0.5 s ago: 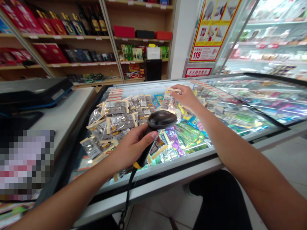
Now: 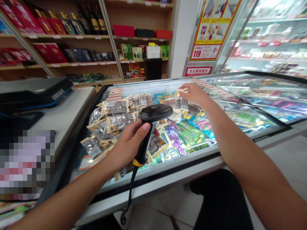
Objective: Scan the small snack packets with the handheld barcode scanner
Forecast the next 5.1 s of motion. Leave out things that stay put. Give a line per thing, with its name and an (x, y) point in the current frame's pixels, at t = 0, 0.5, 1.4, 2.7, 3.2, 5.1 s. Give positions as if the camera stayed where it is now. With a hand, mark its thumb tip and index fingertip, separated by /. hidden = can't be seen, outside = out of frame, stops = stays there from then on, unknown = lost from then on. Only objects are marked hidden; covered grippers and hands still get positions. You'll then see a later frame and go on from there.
black and yellow barcode scanner: (148, 129) (141, 125) (145, 130) (139, 126) stops
small clear snack packet with tan edges: (181, 101) (190, 104) hidden hidden hidden hidden
small clear snack packet with tan edges: hidden (157, 119) (168, 105) hidden hidden hidden
small clear snack packet with tan edges: hidden hidden hidden hidden (153, 120) (194, 102)
left hand: (153, 122)/(157, 132) (142, 113)/(150, 125) (150, 118)/(153, 132) (138, 112)/(148, 125) (137, 111)/(147, 123) (139, 113)/(147, 125)
right hand: (180, 94)/(179, 92) (155, 117)/(165, 118) (172, 102)/(169, 101) (165, 101)/(166, 103) (153, 126)/(158, 121) unknown

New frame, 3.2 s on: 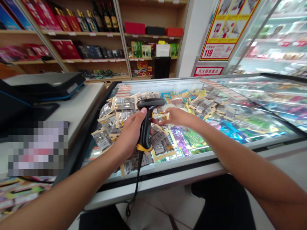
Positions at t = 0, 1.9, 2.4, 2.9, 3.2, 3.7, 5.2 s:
black and yellow barcode scanner: (146, 121) (148, 123) (145, 120) (150, 127) (150, 128) (149, 125) (141, 118)
small clear snack packet with tan edges: (161, 118) (205, 102) hidden hidden hidden hidden hidden
small clear snack packet with tan edges: hidden hidden (160, 111) (174, 110) (174, 109) hidden hidden
left hand: (147, 108)/(155, 120) (149, 110)/(155, 123) (144, 106)/(152, 118) (155, 113)/(157, 127) (156, 114)/(158, 129) (155, 112)/(157, 124) (142, 104)/(148, 117)

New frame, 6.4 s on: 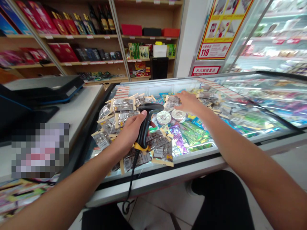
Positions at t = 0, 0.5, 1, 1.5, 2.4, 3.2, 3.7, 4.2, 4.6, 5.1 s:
black and yellow barcode scanner: (145, 123) (146, 124) (144, 123) (144, 123) (133, 113) (145, 123) (144, 121) (143, 120) (141, 119) (145, 122)
small clear snack packet with tan edges: (173, 102) (176, 101) (189, 98) hidden hidden hidden hidden hidden hidden hidden
small clear snack packet with tan edges: (159, 137) (159, 137) (159, 137) (159, 137) (154, 136) (163, 106) (168, 109) hidden hidden hidden
small clear snack packet with tan edges: (163, 152) (163, 152) (163, 152) (163, 152) (163, 152) (163, 152) (163, 152) (163, 152) (162, 150) (162, 110)
left hand: (147, 110)/(153, 125) (148, 111)/(154, 125) (147, 109)/(153, 124) (147, 110)/(153, 124) (131, 99)/(140, 111) (145, 110)/(153, 125) (142, 108)/(151, 121) (142, 107)/(151, 118) (139, 105)/(149, 118) (144, 109)/(154, 123)
right hand: (175, 107)/(174, 97) (175, 101)/(178, 100) (182, 97)/(190, 92) (187, 97)/(190, 92) (157, 143)/(154, 130) (160, 113)/(157, 100) (169, 111)/(163, 105) unknown

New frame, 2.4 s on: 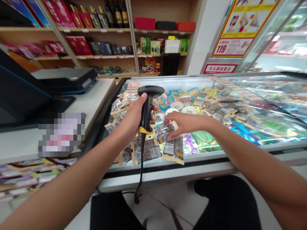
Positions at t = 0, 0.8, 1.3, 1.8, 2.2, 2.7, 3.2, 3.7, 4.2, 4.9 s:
black and yellow barcode scanner: (147, 107) (158, 118) (158, 115) (156, 115) (155, 113) (159, 117) (161, 119) (157, 114) (146, 105) (149, 109)
small clear snack packet with tan edges: (166, 132) (175, 103) (180, 106) hidden hidden hidden hidden hidden hidden hidden
small clear snack packet with tan edges: (174, 148) (174, 148) (174, 148) (174, 148) (174, 146) (175, 107) (176, 108) (194, 96) (200, 104) hidden
small clear snack packet with tan edges: (147, 150) (147, 150) (147, 150) (147, 150) (147, 150) (147, 150) (147, 150) (147, 150) (147, 150) (183, 105)
left hand: (147, 92)/(154, 105) (160, 104)/(166, 120) (158, 102)/(164, 116) (157, 101)/(164, 113) (155, 99)/(162, 114) (159, 103)/(167, 118) (164, 107)/(170, 121) (158, 100)/(163, 114) (145, 89)/(154, 101) (151, 93)/(157, 106)
right hand: (168, 139)/(164, 126) (171, 109)/(169, 96) (180, 109)/(174, 102) unknown

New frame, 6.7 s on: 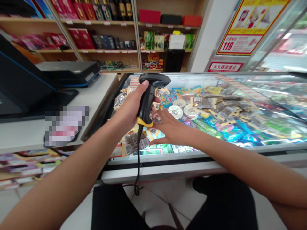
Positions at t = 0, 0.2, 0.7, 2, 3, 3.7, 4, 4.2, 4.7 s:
black and yellow barcode scanner: (148, 96) (147, 98) (154, 105) (161, 109) (158, 108) (143, 92) (146, 95) (149, 100) (153, 103)
small clear snack packet with tan edges: (154, 131) (158, 122) (182, 100) (176, 97) (220, 96) hidden hidden hidden hidden
small clear snack packet with tan edges: hidden hidden hidden hidden hidden (156, 114) (163, 104) (170, 97) (172, 95)
left hand: (146, 81)/(157, 93) (147, 81)/(156, 93) (157, 88)/(162, 103) (163, 94)/(168, 108) (161, 92)/(165, 107) (137, 76)/(150, 87) (142, 79)/(153, 90) (145, 85)/(156, 94) (147, 90)/(160, 99)
right hand: (150, 144)/(147, 129) (158, 132)/(158, 123) (183, 109)/(179, 95) (174, 102)/(176, 89) (219, 85)/(218, 84) (152, 119)/(157, 108) (162, 107)/(170, 101) (170, 99)/(180, 95) (172, 97)/(181, 93)

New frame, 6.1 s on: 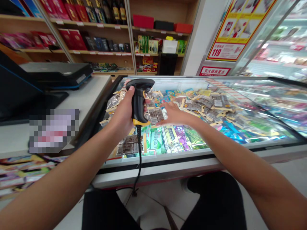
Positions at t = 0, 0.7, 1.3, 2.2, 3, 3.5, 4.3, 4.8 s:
black and yellow barcode scanner: (139, 99) (149, 111) (147, 110) (137, 99) (145, 114) (145, 114) (145, 112) (144, 108)
small clear snack packet with tan edges: (156, 116) (170, 109) (214, 92) hidden hidden hidden hidden hidden
small clear snack packet with tan edges: hidden hidden hidden (152, 111) (169, 112) (169, 112) (174, 99) (192, 99)
left hand: (133, 83)/(145, 94) (151, 96)/(155, 110) (148, 94)/(154, 108) (133, 83)/(143, 95) (151, 100)/(152, 118) (153, 100)/(152, 119) (152, 97)/(152, 116) (148, 91)/(151, 105)
right hand: (156, 126)/(158, 107) (170, 118)/(171, 100) (215, 85)/(214, 83) (148, 116)/(154, 109) (173, 115)/(166, 103) (173, 115)/(166, 103) (178, 108)/(172, 94) (194, 97)/(195, 89)

